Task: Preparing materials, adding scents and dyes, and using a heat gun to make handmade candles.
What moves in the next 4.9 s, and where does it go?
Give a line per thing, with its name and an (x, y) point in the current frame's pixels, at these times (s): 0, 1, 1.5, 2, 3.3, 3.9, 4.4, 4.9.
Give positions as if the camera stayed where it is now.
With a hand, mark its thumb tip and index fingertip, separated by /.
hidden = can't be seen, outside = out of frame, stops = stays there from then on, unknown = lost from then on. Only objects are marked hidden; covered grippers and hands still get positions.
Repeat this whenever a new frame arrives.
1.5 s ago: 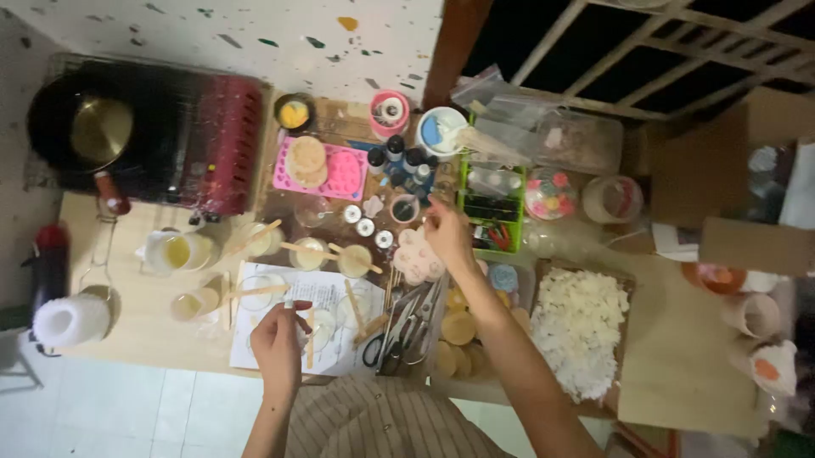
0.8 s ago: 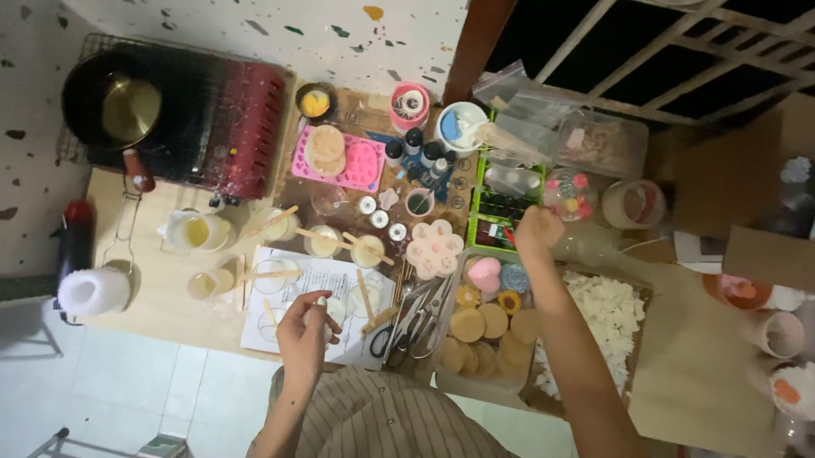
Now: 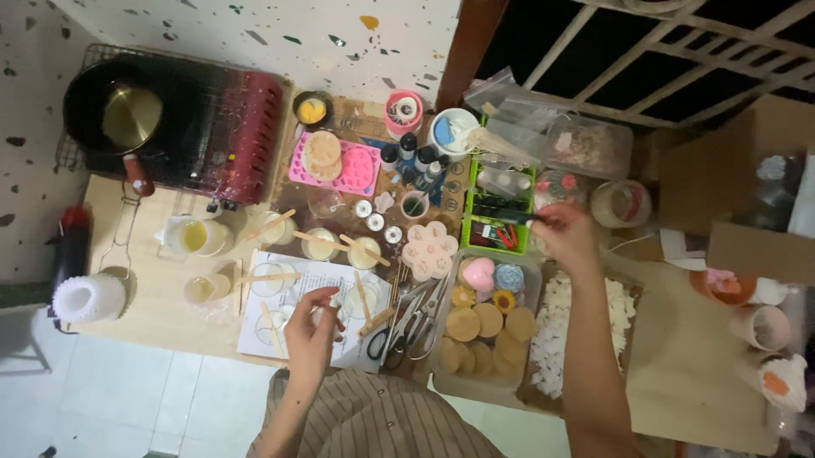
small dark dye bottle: (517, 216) (428, 248) (425, 248) (404, 198) (405, 199) (421, 202) (436, 216) (522, 217)
black dye bottle cap: (535, 218) (451, 248) (442, 247) (486, 221) (471, 227) (446, 202) (451, 216) hidden
left hand: (332, 305)/(337, 293) (422, 254)/(427, 245) (420, 253)/(425, 246) (407, 200)/(405, 208) (408, 191)/(402, 197) (410, 193)/(414, 197) (423, 209)/(425, 212) (461, 254)/(455, 223)
right hand: (533, 227)/(539, 219) (455, 262)/(456, 233) (448, 250)/(441, 245) (480, 230)/(483, 211) (469, 236)/(473, 219) (447, 212)/(449, 193) (458, 215)/(455, 217) (526, 216)/(527, 218)

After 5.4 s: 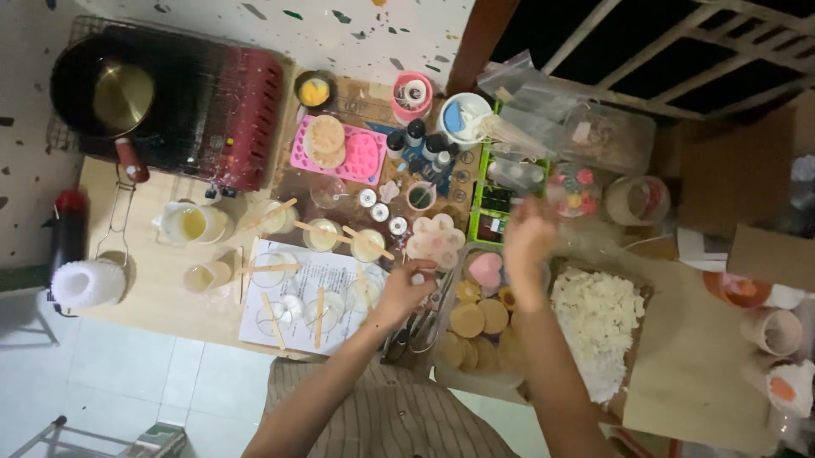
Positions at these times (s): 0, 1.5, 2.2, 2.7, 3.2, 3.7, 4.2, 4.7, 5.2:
thin metal stirring spoon: hidden hidden hidden hidden hidden (421, 200) (433, 211) (457, 199) (477, 224)
crumpled white tissue: hidden hidden hidden hidden hidden hidden (418, 331) (351, 364) (338, 288)
left hand: (434, 284)/(435, 266) (430, 227)/(406, 195) (431, 226)/(404, 194) (430, 228)/(404, 195) (431, 229)/(405, 197) (437, 235)/(412, 203) (429, 338)/(438, 316) (366, 359)/(375, 344) (334, 300)/(336, 269)
right hand: (523, 207)/(526, 201) (422, 210)/(417, 204) (424, 206)/(422, 204) (417, 208)/(413, 204) (420, 209)/(417, 204) (427, 205)/(423, 198) (438, 221)/(433, 210) (492, 211)/(485, 204) (493, 235)/(490, 229)

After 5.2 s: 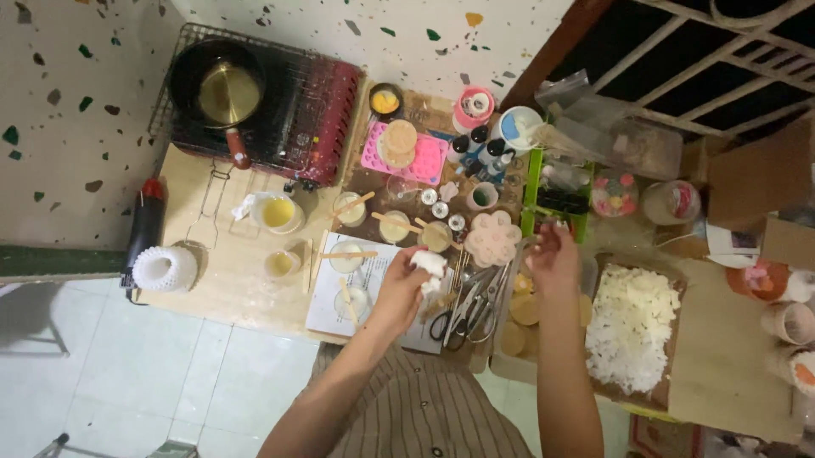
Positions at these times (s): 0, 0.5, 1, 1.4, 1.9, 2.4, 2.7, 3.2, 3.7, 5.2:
thin metal stirring spoon: (540, 220) (509, 264) (523, 284) (521, 289) (523, 296) (531, 310) (552, 301) (529, 298) (496, 277) (314, 261)
crumpled white tissue: (429, 267) (531, 263) (560, 266) (558, 260) (558, 271) (538, 270) (508, 240) (539, 269) (493, 271) (244, 270)
left hand: (427, 277)/(427, 251) (507, 260)/(504, 246) (526, 272)/(523, 248) (527, 262)/(520, 230) (514, 266)/(519, 253) (492, 263)/(495, 249) (468, 239)/(466, 228) (501, 269)/(498, 250) (472, 273)/(475, 265) (246, 277)/(248, 283)
right hand: (556, 229)/(553, 225) (533, 304)/(528, 290) (541, 313)/(530, 303) (543, 328)/(533, 317) (550, 334)/(542, 325) (561, 340)/(555, 330) (589, 340)/(580, 332) (535, 335)/(538, 342) (496, 320)/(497, 322) (476, 225)/(476, 222)

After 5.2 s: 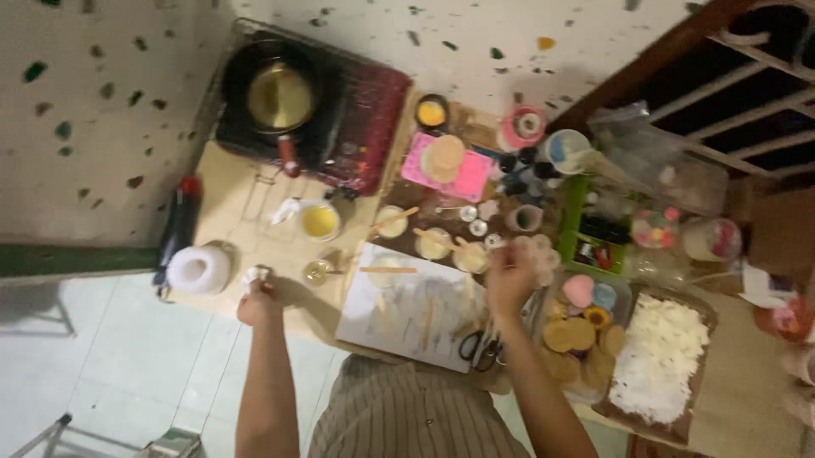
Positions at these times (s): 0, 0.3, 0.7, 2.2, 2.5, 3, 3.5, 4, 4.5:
small pink cup: (525, 219) (530, 213) (528, 207) (513, 193) (511, 192) stops
crumpled white tissue: (256, 277) (262, 257) stops
left hand: (255, 278)/(256, 285) (255, 293)/(258, 290) (264, 353)/(266, 350) (285, 380)/(284, 378) (284, 381)/(284, 378) (286, 379)/(287, 380) stops
right hand: (502, 248)/(501, 244) (512, 218)/(554, 200) (513, 216)/(539, 198) (507, 209)/(506, 184) stops

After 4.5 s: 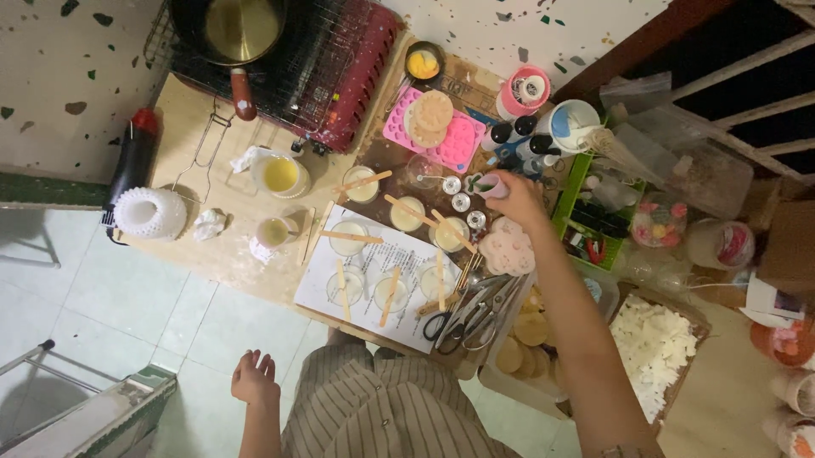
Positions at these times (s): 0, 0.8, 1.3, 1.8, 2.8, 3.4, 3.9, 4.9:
small pink cup: (492, 186) (501, 187) (574, 237) (552, 272) (512, 252) stops
left hand: (247, 352)/(250, 354) (251, 353)/(252, 355) (261, 343)/(261, 344) (276, 326)/(275, 326) (272, 339)/(270, 341) stops
right hand: (487, 203)/(489, 176) (493, 200)/(496, 178) (552, 250)/(577, 220) (537, 286)/(552, 252) (503, 264)/(516, 234) stops

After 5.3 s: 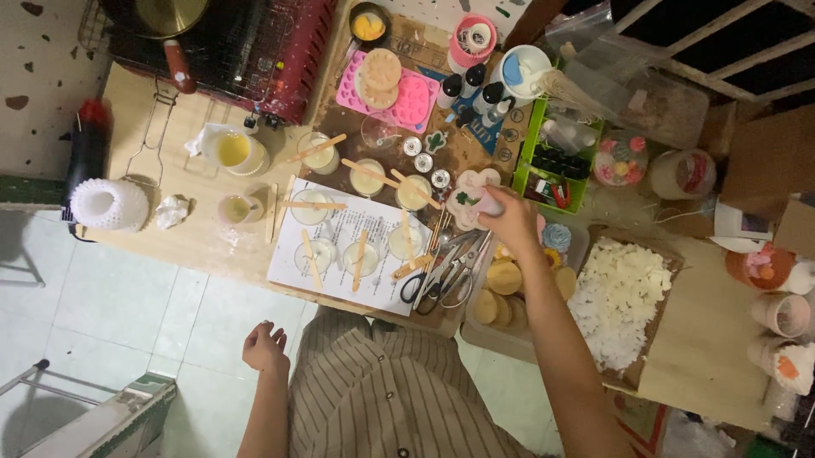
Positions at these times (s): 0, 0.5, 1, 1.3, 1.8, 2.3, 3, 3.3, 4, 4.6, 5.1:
small pink cup: (485, 202) (487, 202) (492, 204) (509, 219) (551, 228) (378, 307) (231, 274) (244, 254) stops
black and red heat gun: (88, 151) (88, 151) (88, 151) (88, 151) (88, 151) (88, 151) (88, 151) (88, 151) (128, 177) (5, 220) outside
left hand: (265, 322)/(263, 325) (265, 324)/(262, 326) (266, 323)/(263, 324) (261, 329)/(258, 330) (244, 336)/(240, 338) (202, 334)/(193, 336) (82, 255)/(59, 242) outside (11, 202)/(20, 190) outside unknown
right hand: (480, 216)/(486, 186) (483, 215)/(489, 184) (487, 220)/(497, 187) (499, 231)/(513, 204) (535, 243)/(568, 216) (363, 336)/(368, 288) (214, 292)/(229, 258) (114, 285)/(118, 268) (100, 155)/(145, 140) outside/(22, 173) outside

